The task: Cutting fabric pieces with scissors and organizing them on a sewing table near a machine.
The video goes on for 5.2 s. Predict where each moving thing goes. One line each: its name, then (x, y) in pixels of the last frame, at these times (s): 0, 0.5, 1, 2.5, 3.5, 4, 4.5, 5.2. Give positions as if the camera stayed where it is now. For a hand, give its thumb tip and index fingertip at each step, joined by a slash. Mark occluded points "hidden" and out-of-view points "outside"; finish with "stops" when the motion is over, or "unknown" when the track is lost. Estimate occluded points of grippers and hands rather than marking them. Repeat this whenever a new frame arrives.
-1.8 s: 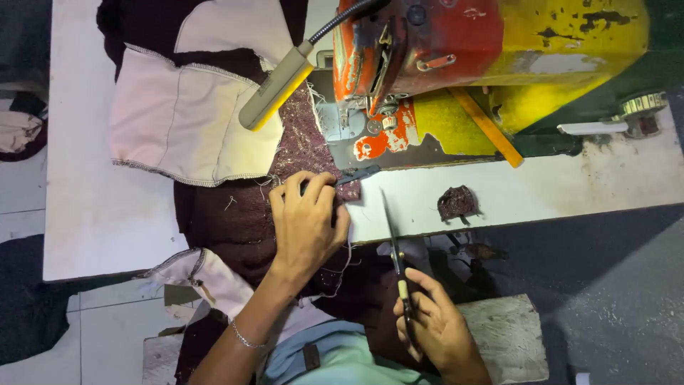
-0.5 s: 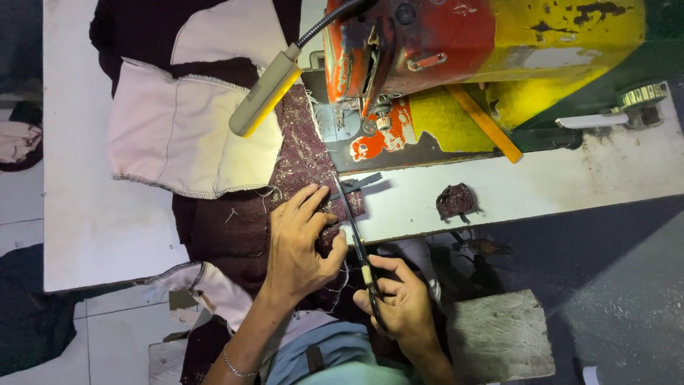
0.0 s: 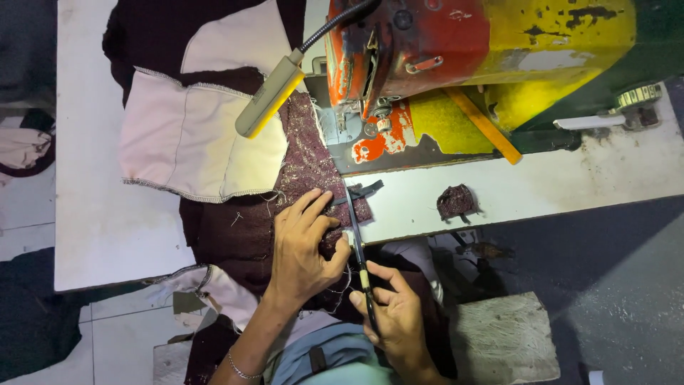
black-handled scissors: (360, 259) (358, 247) (405, 263) (442, 138) (449, 146) stops
maroon garment with pale pink lining: (235, 190) (239, 194) (238, 194) (232, 197) (230, 227) (408, 313) (486, 351) outside
bunch of maroon glittery fabric pieces: hidden hidden (213, 373) (213, 373) (213, 373) (213, 373) (213, 373) (230, 380)
left hand: (342, 238)/(337, 226) (342, 243)/(332, 236) (386, 236)/(360, 188) (366, 215)/(349, 179) (285, 310)/(275, 283) (435, 375)/(418, 267) (515, 378)/(524, 361) (254, 372)/(212, 342)
right hand: (352, 294)/(363, 266) (352, 283)/(363, 255) (396, 318)/(408, 280) (445, 164)/(447, 157) (352, 323)/(366, 210) unknown

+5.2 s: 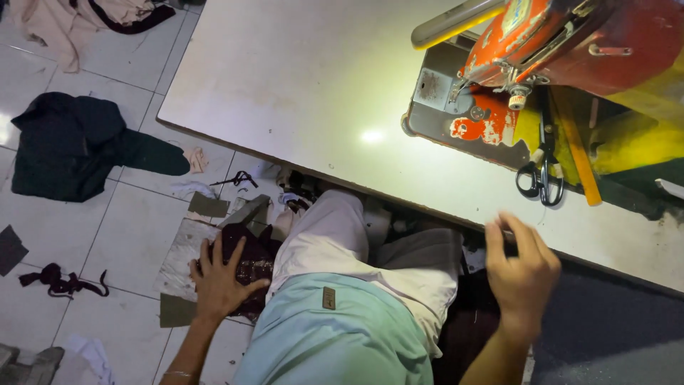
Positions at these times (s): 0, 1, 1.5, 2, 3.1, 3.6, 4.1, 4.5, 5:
maroon and gold plaid fabric strip: hidden hidden hidden hidden (345, 37) (442, 111) (417, 126) (388, 127) (389, 127)
bunch of maroon glittery fabric pieces: (246, 273) (325, 62) (341, 56) (352, 51) (347, 7) stops
left hand: (268, 277)/(241, 235) outside (356, 45)/(355, 8) outside (371, 14)/(382, 9) (390, 95)/(400, 86) (347, 104)/(339, 69) (350, 98)/(332, 56) outside
right hand: (491, 223)/(497, 217) (460, 143)/(460, 149) (486, 101)/(490, 102) (501, 101)/(503, 109) (413, 149)/(440, 114) (467, 174)/(476, 159) (477, 168)/(499, 143) (463, 179)/(474, 166) (473, 176)/(477, 167)

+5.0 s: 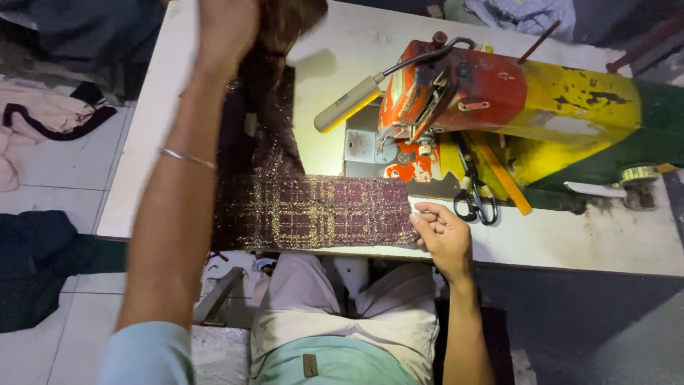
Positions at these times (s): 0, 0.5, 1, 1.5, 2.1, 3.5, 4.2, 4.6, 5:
maroon and gold plaid fabric strip: (310, 212) (310, 214) (358, 206) (309, 188) stops
plain-sided maroon fabric strip: (273, 48) (215, 35) (229, 202) (296, 202) (295, 196) (324, 212) (327, 217) (317, 222) (320, 221)
left hand: (279, 32)/(284, 39) (276, 115)/(278, 116) (336, 207)/(333, 202) (357, 227)/(359, 198) (359, 207)/(355, 202) (307, 210)/(298, 176) (294, 215)/(278, 175) (252, 212)/(239, 212) (261, 214)/(249, 205)
right hand: (414, 218)/(416, 208) (416, 218)/(419, 207) (415, 219)/(418, 208) (411, 222)/(417, 209) (400, 230)/(415, 207) (313, 243)/(319, 224) (397, 204)/(407, 188) (400, 213)/(392, 199) (408, 225)/(398, 205)

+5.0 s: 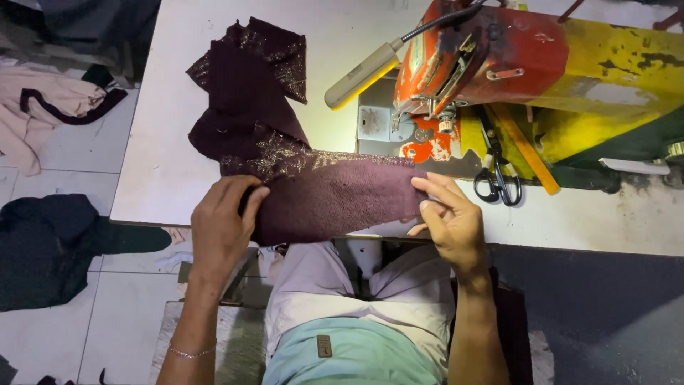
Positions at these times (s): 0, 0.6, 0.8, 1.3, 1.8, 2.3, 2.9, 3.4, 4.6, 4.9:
plain-sided maroon fabric strip: (331, 200) (345, 208) (340, 203) (327, 177) (313, 184) (314, 182) (316, 187) (318, 188) stops
left hand: (270, 193)/(258, 184) (278, 205)/(274, 203) (264, 186)/(263, 175) (266, 170)/(262, 149) (382, 205)/(386, 176) (393, 205)/(391, 200) (398, 213)/(396, 210) (369, 229)/(374, 213) (249, 211)/(250, 207) (249, 208)/(249, 202)
right hand: (424, 204)/(414, 182) (438, 225)/(433, 185) (441, 219)/(439, 176) (433, 206)/(448, 176) (409, 198)/(422, 192) (406, 216)/(422, 192) (410, 221)/(420, 189) (410, 221)/(399, 207) (418, 219)/(407, 205) (424, 216)/(410, 204)

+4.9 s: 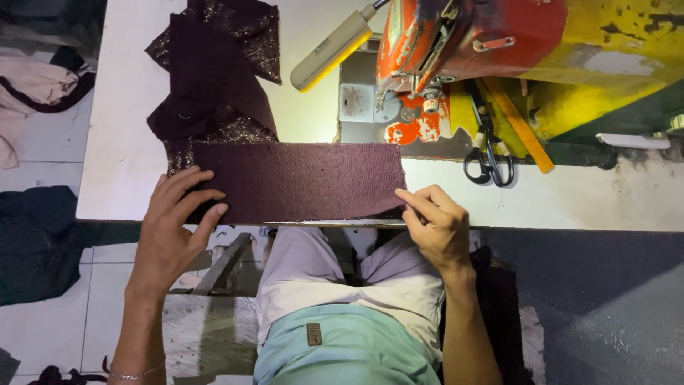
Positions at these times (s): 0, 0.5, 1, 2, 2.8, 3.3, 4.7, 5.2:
maroon and gold plaid fabric strip: (180, 157) (180, 157) (180, 157) (169, 181) (194, 165) (187, 171) (198, 169) (197, 172)
plain-sided maroon fabric strip: (297, 183) (301, 182) (289, 180) (281, 165) (291, 143) (289, 142) (293, 139) (296, 138)
bunch of maroon glittery fabric pieces: (216, 73) (216, 73) (203, 59) (210, 29) stops
left hand: (223, 202)/(222, 195) (376, 200)/(384, 161) (286, 137)/(266, 100) (360, 178)/(369, 142) (368, 164)/(377, 123) (367, 163)/(381, 128) (373, 160)/(386, 128) (318, 145)/(325, 109)
right hand: (411, 203)/(396, 191) (422, 208)/(408, 188) (371, 227)/(374, 206) (394, 141)/(400, 121) (399, 97)/(410, 115) (400, 95)/(408, 113) (582, 166)/(616, 141) (504, 175)/(521, 154)

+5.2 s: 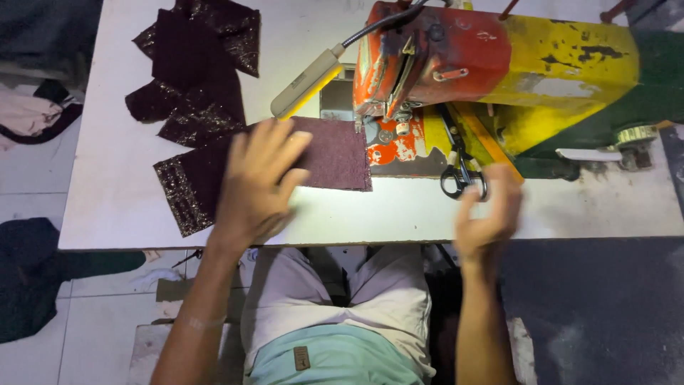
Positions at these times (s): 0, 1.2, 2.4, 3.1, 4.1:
maroon and gold plaid fabric strip: (182, 198) (135, 156) (161, 143) (170, 136) (188, 131)
plain-sided maroon fabric strip: (278, 163) (262, 154) (268, 147) (268, 128) (267, 98)
left hand: (300, 168)/(304, 135) (229, 138)/(211, 103) (352, 173)/(352, 145) (349, 150)/(352, 132) (351, 120)/(354, 100)
right hand: (475, 190)/(488, 170) (349, 208)/(359, 186) (348, 194)/(360, 180) (353, 180)/(362, 156) (374, 158)/(392, 121)

